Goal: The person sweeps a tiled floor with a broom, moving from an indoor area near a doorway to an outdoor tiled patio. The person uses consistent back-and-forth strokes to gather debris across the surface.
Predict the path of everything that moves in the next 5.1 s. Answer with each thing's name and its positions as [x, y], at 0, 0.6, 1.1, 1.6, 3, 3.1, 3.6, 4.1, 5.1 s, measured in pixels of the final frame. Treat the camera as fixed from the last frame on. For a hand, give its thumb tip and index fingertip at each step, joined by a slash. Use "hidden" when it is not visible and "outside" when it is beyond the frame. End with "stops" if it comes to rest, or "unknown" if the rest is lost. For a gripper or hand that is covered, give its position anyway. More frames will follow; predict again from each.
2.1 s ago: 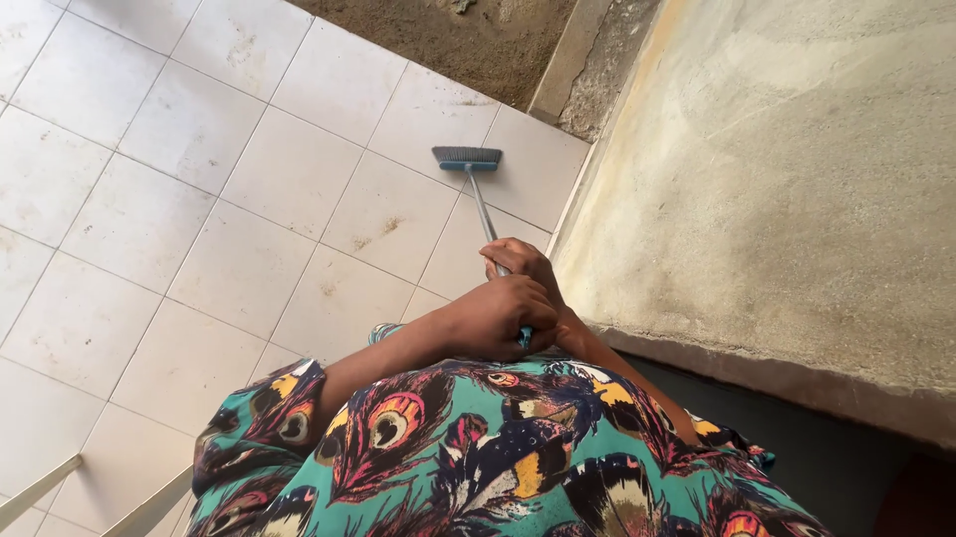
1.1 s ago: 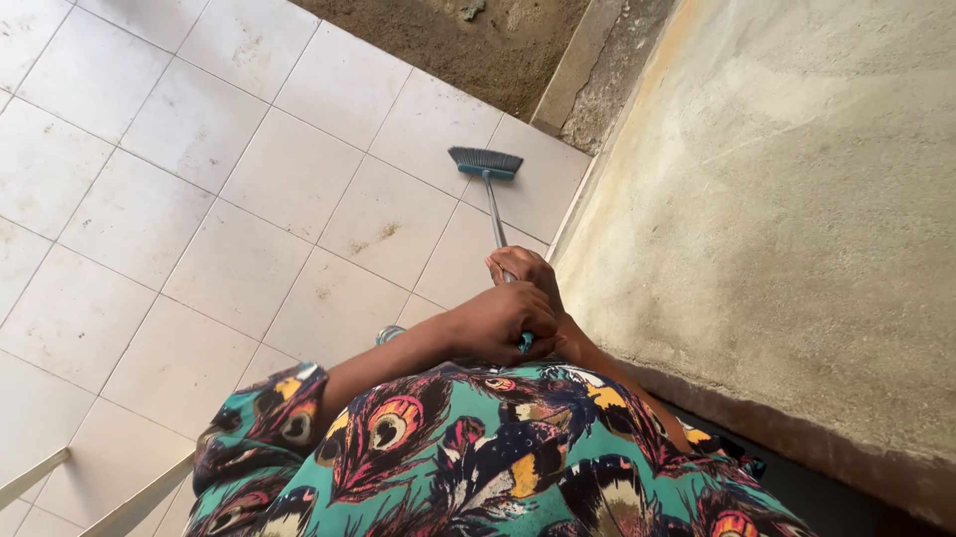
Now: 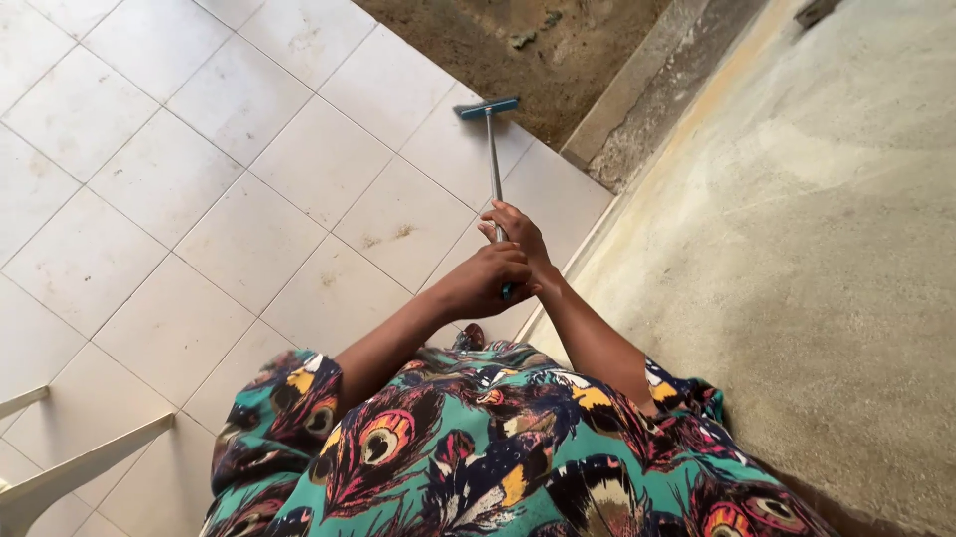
blue broom with metal handle: [491, 134] [442, 316] [408, 404] outside outside outside [249, 436] [208, 479] [240, 443]
left hand: [536, 291]/[519, 288] [494, 464]/[463, 449] outside outside outside outside outside outside outside
right hand: [481, 228]/[487, 219] [443, 354]/[433, 332] [408, 434]/[413, 403] [354, 533]/[360, 511] outside outside/[282, 530] [295, 462]/[323, 447] [289, 527]/[307, 506] [326, 503]/[347, 486]

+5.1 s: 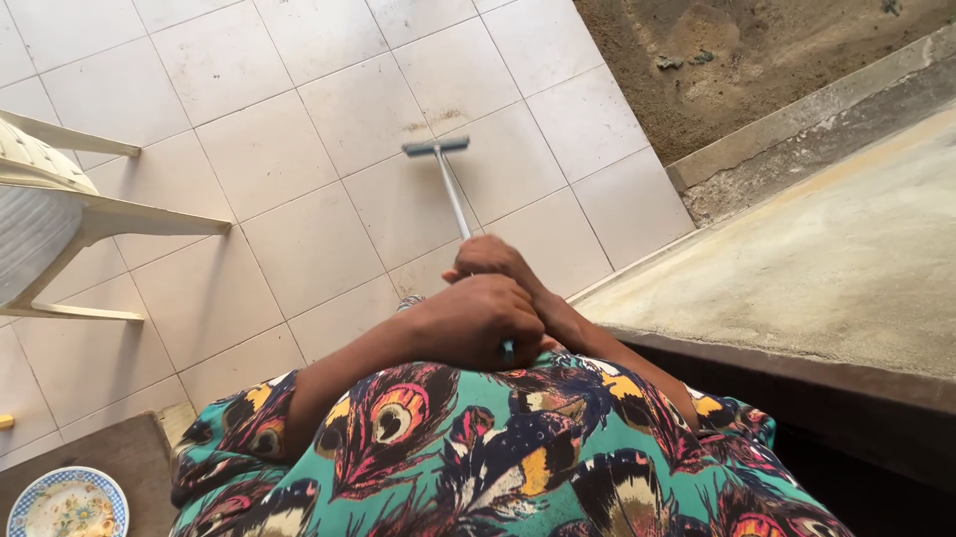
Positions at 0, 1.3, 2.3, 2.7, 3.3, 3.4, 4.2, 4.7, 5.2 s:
blue broom with metal handle: [444, 166] [495, 185] [537, 173] [553, 161] [570, 163] [579, 150] [601, 184] [626, 199] [633, 173]
left hand: [543, 347]/[510, 350] [564, 336]/[533, 329] [553, 341]/[544, 336] [597, 362]/[574, 346] [577, 328]/[567, 322] [582, 324]/[576, 318] [620, 333]/[597, 325] [704, 346]/[681, 324] [692, 317]/[660, 299]
right hand: [447, 276]/[472, 271] [484, 253]/[513, 266] [508, 251]/[530, 266] [524, 254]/[547, 263] [527, 250]/[545, 261] [530, 245]/[547, 254] [559, 250]/[578, 265] [598, 247]/[612, 252] [609, 234]/[630, 249]

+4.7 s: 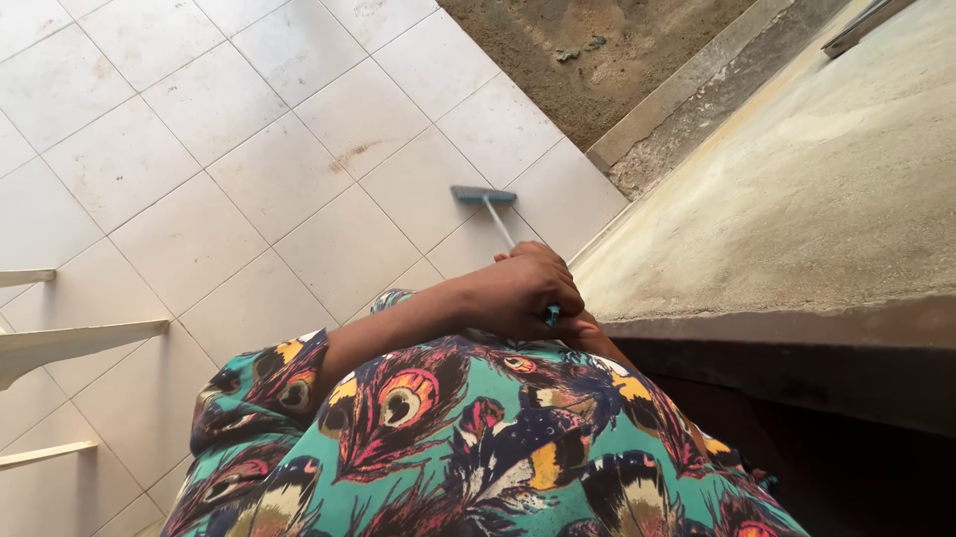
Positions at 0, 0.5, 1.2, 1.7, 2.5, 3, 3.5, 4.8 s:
blue broom with metal handle: [490, 207] [496, 180] [512, 85] [514, 81] [494, 82] [504, 4] [508, 45] outside
left hand: [580, 337]/[558, 319] [577, 307]/[547, 297] [550, 205]/[563, 197] [546, 176]/[532, 171] [533, 199]/[528, 194] [527, 142]/[527, 139] [521, 160]/[521, 153] outside
right hand: [492, 257]/[508, 259] [502, 242]/[526, 250] [514, 167]/[531, 173] [506, 146]/[526, 164] [492, 156]/[512, 170] [489, 100]/[514, 114] [505, 123]/[523, 140] [509, 9]/[532, 14]

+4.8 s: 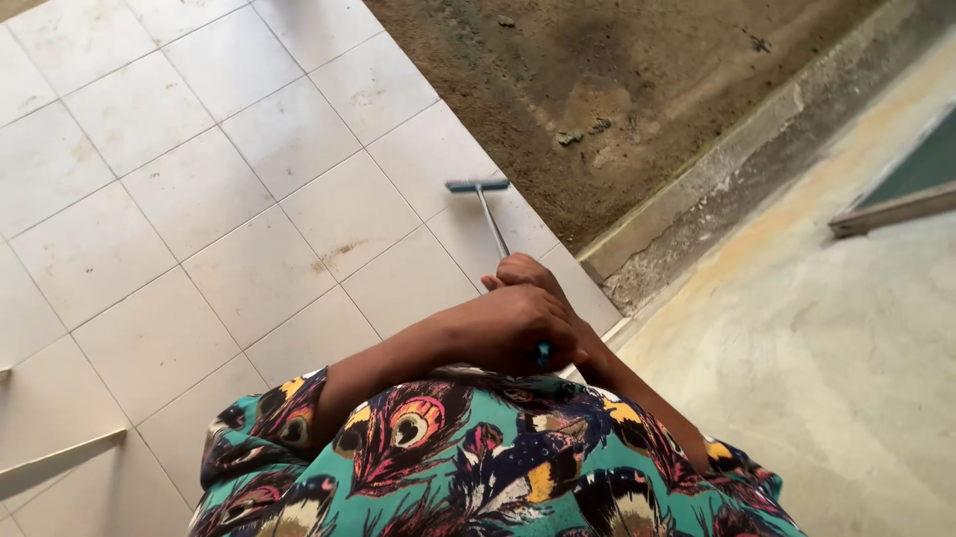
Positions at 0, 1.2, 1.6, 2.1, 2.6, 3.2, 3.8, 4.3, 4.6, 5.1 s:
blue broom with metal handle: [484, 203] [458, 158] [441, 90] [453, 56] [475, 14] [457, 91] [521, 198] [509, 197] [492, 186] [444, 127]
left hand: [566, 366]/[551, 362] [549, 232]/[523, 238] [515, 182]/[499, 190] [552, 107]/[530, 130] [602, 40]/[567, 77] [568, 133]/[549, 166] [661, 216]/[625, 269] [645, 236]/[625, 280] [605, 230]/[600, 256] [581, 186]/[572, 221]
right hand: [484, 282]/[510, 286] [475, 227]/[477, 204] [442, 170]/[464, 167] [467, 131]/[473, 123] [484, 115]/[499, 107] [471, 178]/[485, 169] [530, 273]/[519, 278] [540, 271]/[524, 287] [520, 259]/[508, 275] [475, 234]/[481, 218]

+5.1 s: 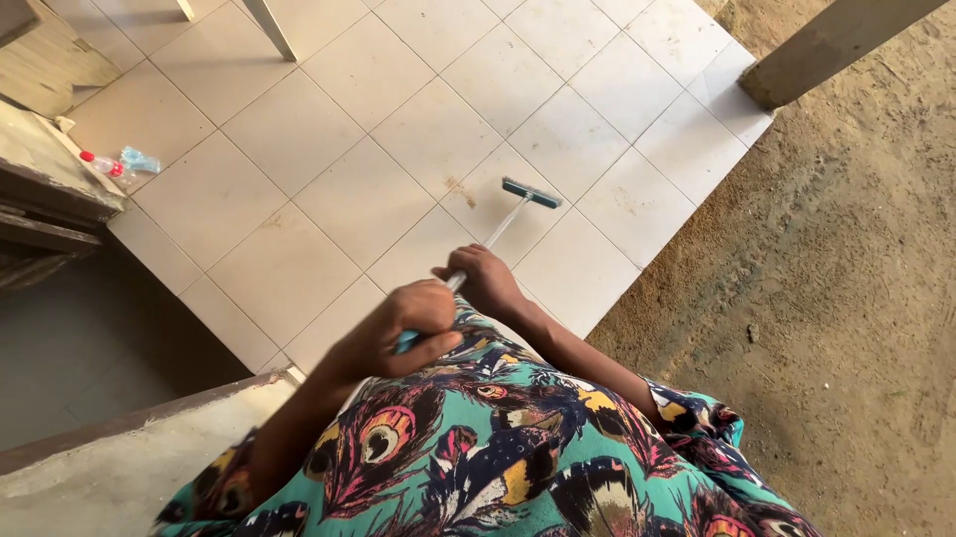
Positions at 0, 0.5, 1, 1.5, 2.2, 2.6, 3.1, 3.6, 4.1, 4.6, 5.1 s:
blue broom with metal handle: [518, 207] [458, 260] [485, 203] [415, 262] [432, 205] [435, 257] [478, 178] [511, 238] [564, 212] [570, 221] [524, 235]
left hand: [457, 344]/[417, 339] [397, 370]/[358, 379] [440, 354]/[399, 362] [415, 405]/[360, 408] [408, 371]/[361, 376] [429, 356]/[401, 369] [500, 329]/[459, 336] [536, 358]/[495, 361] [580, 392]/[523, 374] [590, 355]/[553, 357] [590, 424]/[517, 401]
right hand: [437, 274]/[456, 279] [407, 327]/[395, 317] [420, 283]/[443, 283] [386, 334]/[380, 325] [376, 303]/[400, 301] [412, 326]/[407, 319] [444, 268]/[456, 265] [473, 307]/[484, 305] [496, 289]/[521, 293] [520, 283]/[532, 295] [471, 315]/[494, 309]

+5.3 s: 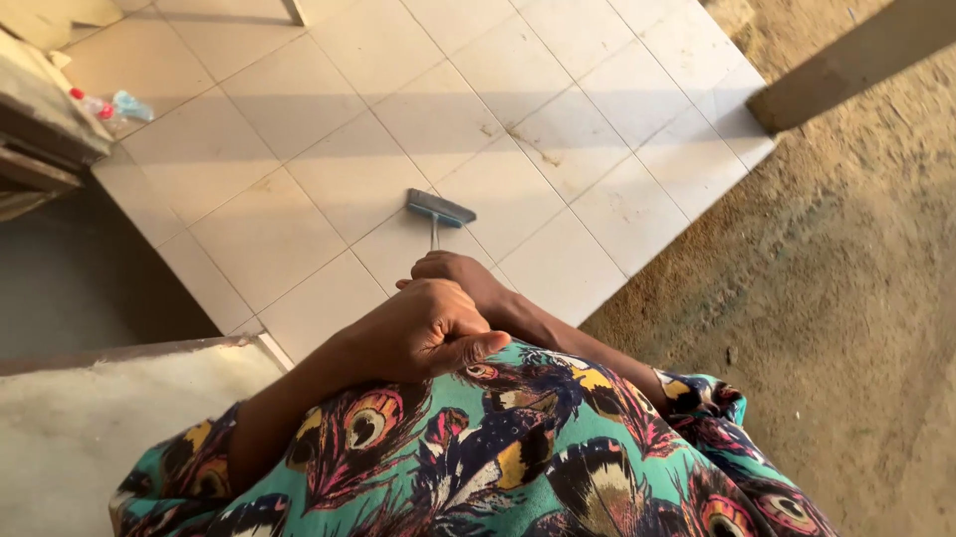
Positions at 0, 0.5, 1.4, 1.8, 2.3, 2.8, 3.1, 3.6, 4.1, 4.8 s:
blue broom with metal handle: [435, 219] [417, 150] [318, 189] [317, 187] [360, 109] [267, 156] [258, 185] [277, 104] [155, 165] [173, 118]
left hand: [500, 348]/[452, 360] [439, 270]/[402, 289] [265, 305]/[220, 329] [271, 313]/[226, 336] [370, 236]/[338, 255] [213, 320]/[156, 344] [207, 311]/[173, 344] [291, 235]/[269, 262] [75, 311]/[30, 348] [158, 248]/[161, 271]
right hand: [404, 293]/[430, 291] [390, 243]/[401, 245] [285, 303]/[281, 290] [267, 298]/[282, 291] [345, 224]/[356, 221] [214, 290]/[243, 276] [247, 309]/[235, 295] [273, 230]/[293, 229] [178, 309]/[163, 295] [178, 255]/[198, 257]

